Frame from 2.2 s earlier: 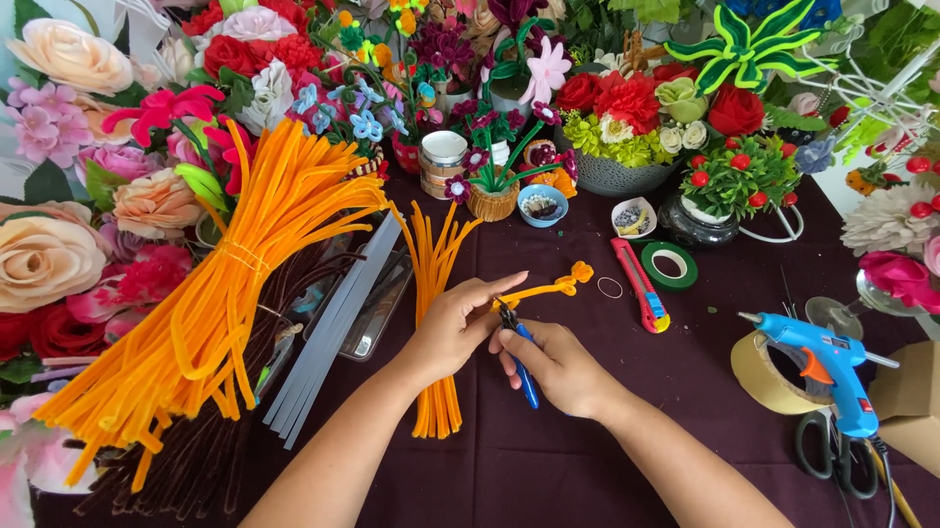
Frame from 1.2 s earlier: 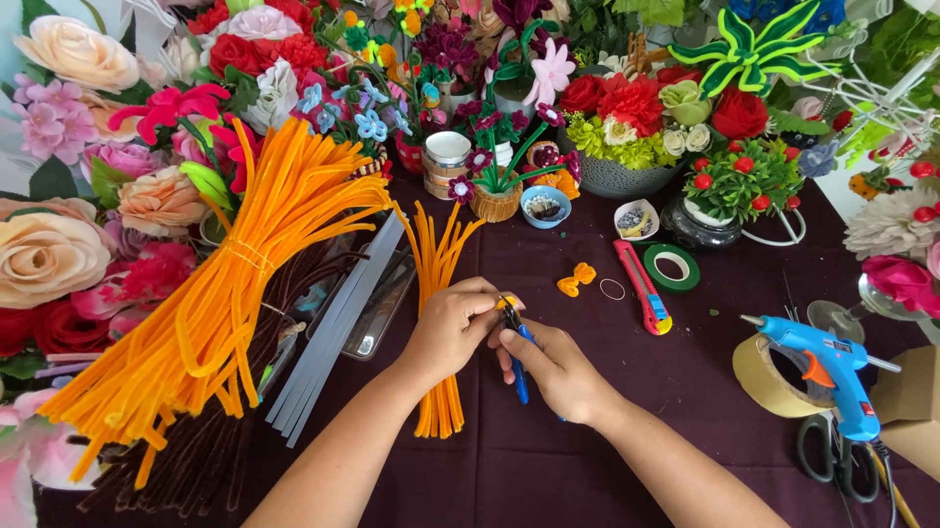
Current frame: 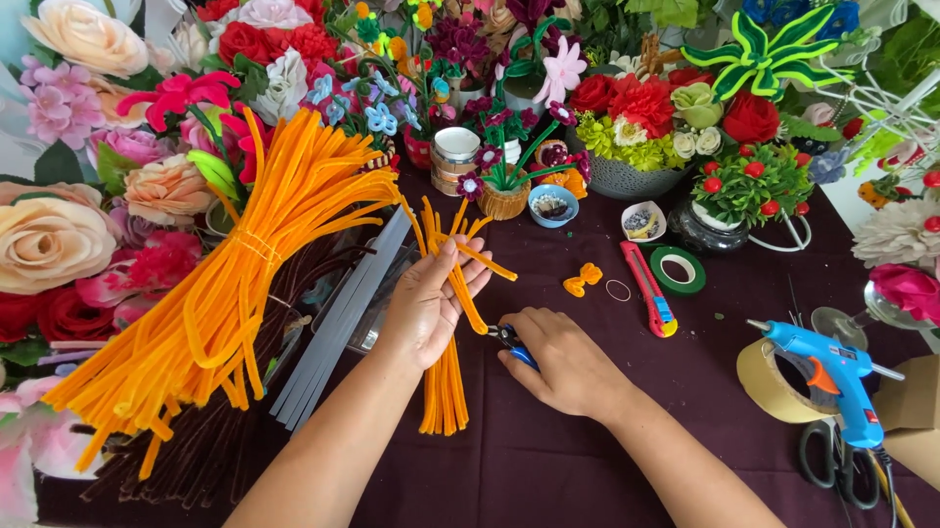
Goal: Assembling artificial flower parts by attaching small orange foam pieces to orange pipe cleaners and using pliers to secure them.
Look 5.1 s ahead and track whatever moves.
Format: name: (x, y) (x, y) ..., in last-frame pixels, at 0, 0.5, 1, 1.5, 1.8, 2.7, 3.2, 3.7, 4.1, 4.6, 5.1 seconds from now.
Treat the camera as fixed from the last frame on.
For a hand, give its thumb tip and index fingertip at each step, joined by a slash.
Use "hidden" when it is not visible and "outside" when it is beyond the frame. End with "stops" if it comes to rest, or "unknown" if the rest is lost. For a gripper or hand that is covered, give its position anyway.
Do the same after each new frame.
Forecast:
blue-handled cutting pliers: (517, 348) (512, 357) (504, 362) (506, 358) (504, 346) (519, 355) stops
short orange pipe cleaner piece: (485, 261) (494, 270) (498, 273) (483, 264) (459, 245) (492, 264) (466, 253) (491, 273) (477, 276) (478, 326) (530, 340)
short orange pipe cleaner piece: hidden hidden hidden hidden (437, 284) (477, 302) (506, 291) (504, 288) (503, 285) stops
orange pipe cleaner piece: (466, 299) (471, 311) (473, 318) (465, 311) (436, 289) (466, 312) (449, 306) (474, 307) (486, 303) (490, 315) (500, 314)
left hand: (451, 243)/(467, 235) (462, 254)/(477, 244) (465, 263)/(479, 254) (448, 254)/(465, 246) (421, 239)/(435, 226) (451, 256)/(463, 246) (430, 250)/(441, 239) (454, 259)/(472, 253) (449, 263)/(477, 260) (452, 263)/(477, 269) (462, 264)/(488, 274)
right hand: (503, 352)/(502, 326) (493, 361)/(496, 325) (488, 367)/(494, 343) (487, 361)/(495, 341) (491, 353)/(506, 329) (490, 332)/(489, 329) (527, 320)/(532, 318) (498, 332)/(493, 333) (518, 319)/(514, 324) (510, 308)/(499, 289) (523, 303)/(518, 296)

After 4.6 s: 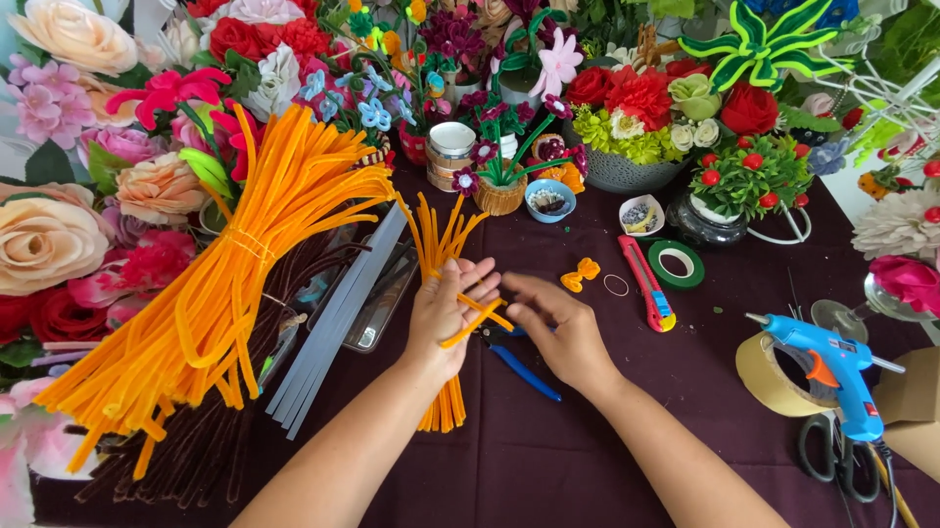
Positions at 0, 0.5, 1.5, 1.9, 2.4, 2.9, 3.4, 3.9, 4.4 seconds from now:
short orange pipe cleaner piece: (470, 324) (522, 335) stops
orange pipe cleaner piece: (486, 311) (496, 310) (516, 309) (519, 311) (533, 299) (529, 281) (528, 274) (526, 278) (512, 284)
left hand: (447, 259)/(472, 265) (457, 261)/(483, 270) (507, 319)/(501, 329) (513, 319)/(499, 336) (522, 318)/(510, 345) (496, 292)/(505, 291) (483, 280)/(497, 278) (487, 281)/(493, 283) (493, 266)/(499, 261)
right hand: (505, 304)/(495, 285) (518, 299)/(514, 292) (521, 309)/(521, 305) (524, 308)/(522, 303) (548, 293)/(542, 294) (569, 280)/(558, 284) (571, 271)/(560, 275) (573, 271)/(563, 276) (550, 295)/(544, 302)

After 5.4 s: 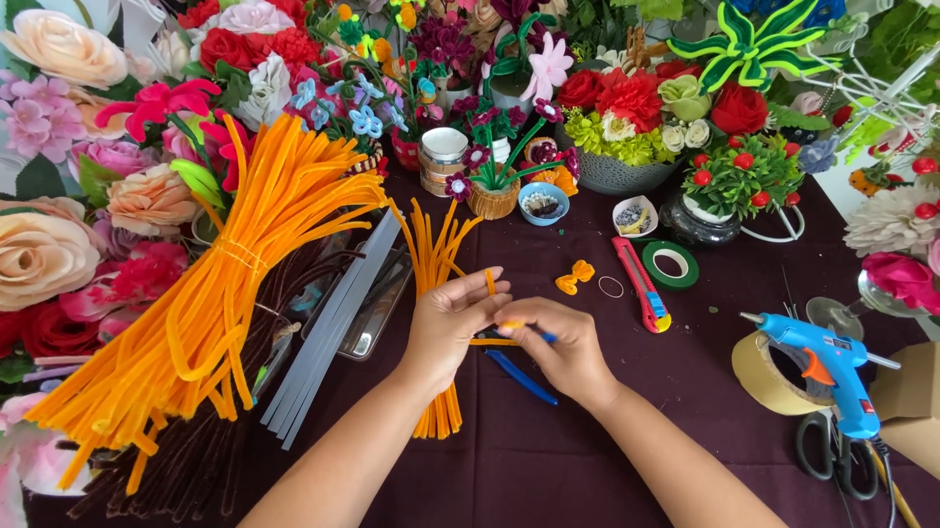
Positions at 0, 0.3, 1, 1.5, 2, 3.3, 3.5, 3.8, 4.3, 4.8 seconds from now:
orange pipe cleaner piece: (498, 304) (511, 303) (503, 303) (501, 302) (501, 299) (505, 298) (511, 292) (512, 306) (522, 296) (525, 292)
left hand: (507, 299)/(502, 267) (509, 296)/(508, 267) (506, 295)/(506, 268) (510, 292)/(513, 277) (506, 286)/(514, 274) (507, 289)/(515, 279) (518, 298)/(518, 283) (506, 286)/(509, 272) (523, 305)/(522, 296) (514, 304)/(511, 291)
right hand: (502, 325)/(491, 321) (506, 315)/(501, 308) (505, 315)/(504, 304) (508, 311)/(504, 303) (509, 310)/(511, 316) (507, 319)/(503, 311) (497, 314)/(497, 305) (514, 312)/(517, 306) (524, 304)/(535, 306) (545, 289)/(544, 290)

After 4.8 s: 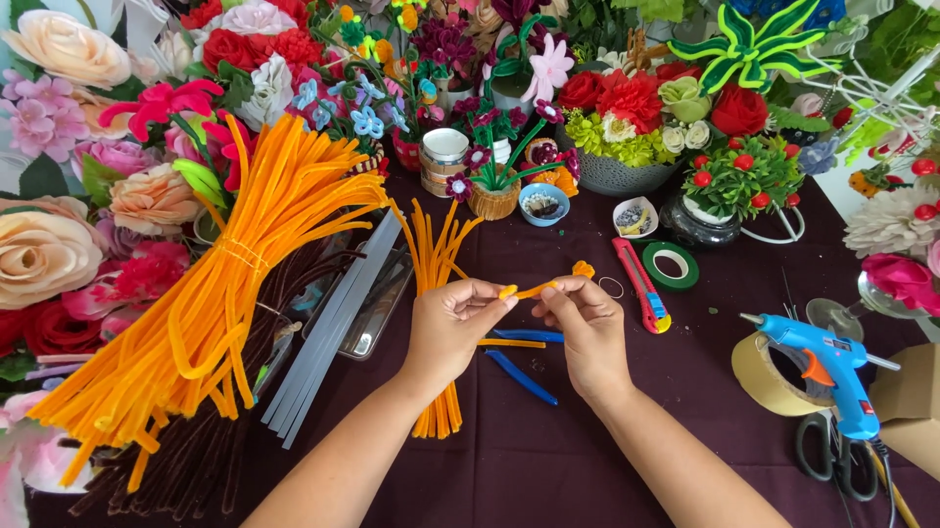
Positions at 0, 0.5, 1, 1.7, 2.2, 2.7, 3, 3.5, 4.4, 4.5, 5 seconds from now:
left hand: (514, 304)/(512, 291) (518, 311)/(521, 298) (515, 306)/(520, 297) (514, 298)/(516, 286) (516, 300)/(523, 287) (517, 301)/(521, 285) (519, 305)/(525, 286) (512, 303)/(516, 262) (515, 297)/(522, 288) (512, 299)/(519, 292) (510, 304)/(519, 298)
right hand: (545, 289)/(544, 290) (552, 289)/(534, 288) (541, 301)/(525, 303) (527, 303)/(518, 314) (518, 308)/(513, 317) (516, 310)/(514, 314) (515, 312)/(519, 319) (528, 294)/(510, 321) (544, 283)/(535, 300) (542, 285)/(547, 264) (542, 296)/(530, 303)

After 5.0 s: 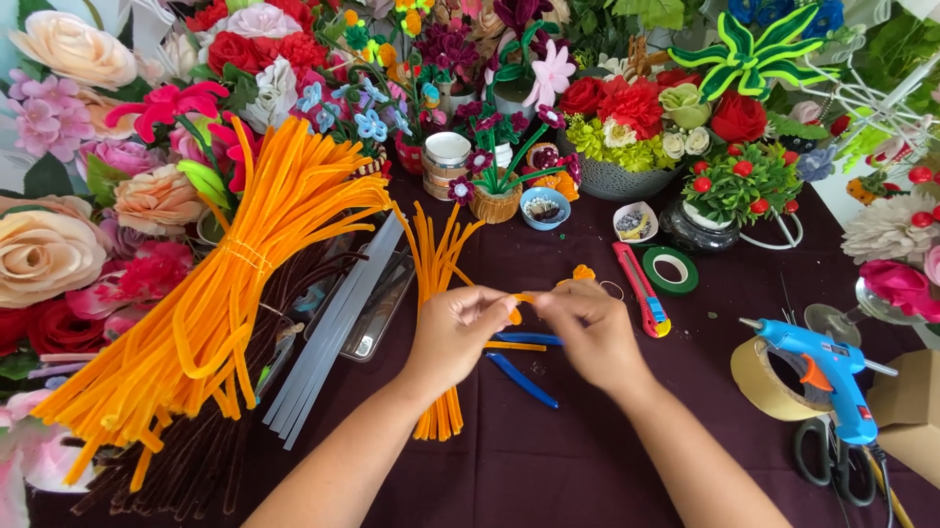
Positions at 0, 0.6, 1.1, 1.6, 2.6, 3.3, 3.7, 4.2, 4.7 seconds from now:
orange pipe cleaner piece: (521, 302) (499, 373) (479, 382) (498, 356) (514, 319) (512, 310) stops
left hand: (511, 307)/(521, 301) (497, 353)/(506, 360) (488, 363)/(484, 375) (502, 340)/(508, 347) (509, 324)/(519, 313) (510, 302)/(523, 300) (515, 300)/(526, 298) (511, 294)/(522, 290) (512, 298)/(522, 289)
right hand: (543, 299)/(531, 306) (511, 374)/(495, 373) (488, 395)/(486, 388) (506, 363)/(507, 359) (520, 318)/(520, 315) (519, 313)/(517, 303) (514, 306)/(519, 305) (518, 310)/(517, 307) (520, 311)/(521, 308)

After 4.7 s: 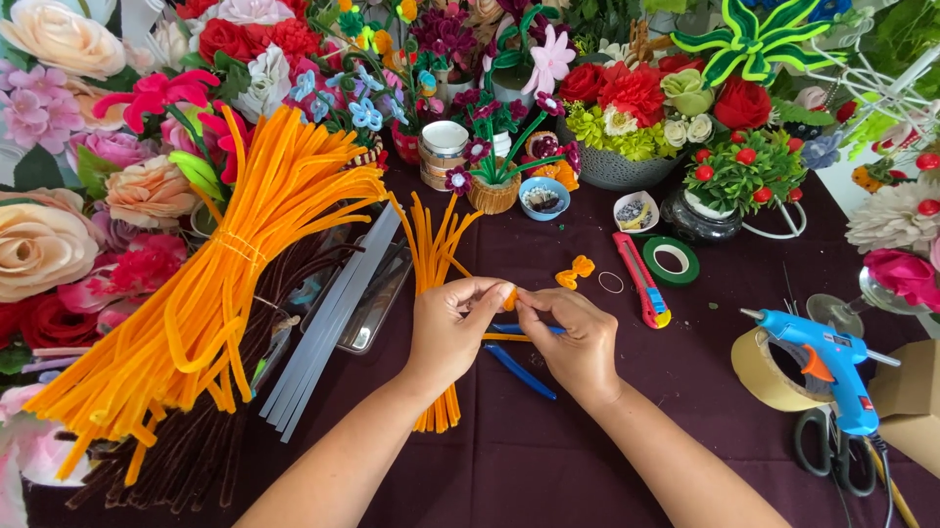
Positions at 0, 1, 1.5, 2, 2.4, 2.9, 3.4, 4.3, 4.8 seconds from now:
orange pipe cleaner piece: (510, 299) (520, 297) (521, 303) (517, 292) (524, 297) (521, 293) (522, 291) (531, 297) (531, 297)
left hand: (509, 289)/(520, 281) (518, 306)/(527, 304) (518, 312)/(524, 318) (510, 296)/(519, 299) (516, 304)/(525, 309) (519, 303)/(528, 307) (518, 299)/(527, 301) (512, 304)/(512, 278) (510, 305)/(515, 284)
right hand: (518, 303)/(519, 300) (525, 301)/(520, 285) (526, 303)/(522, 293) (529, 296)/(527, 279) (537, 289)/(530, 277) (533, 289)/(525, 298) (527, 293)/(521, 301) (599, 269)/(598, 264) (561, 286)/(562, 280)

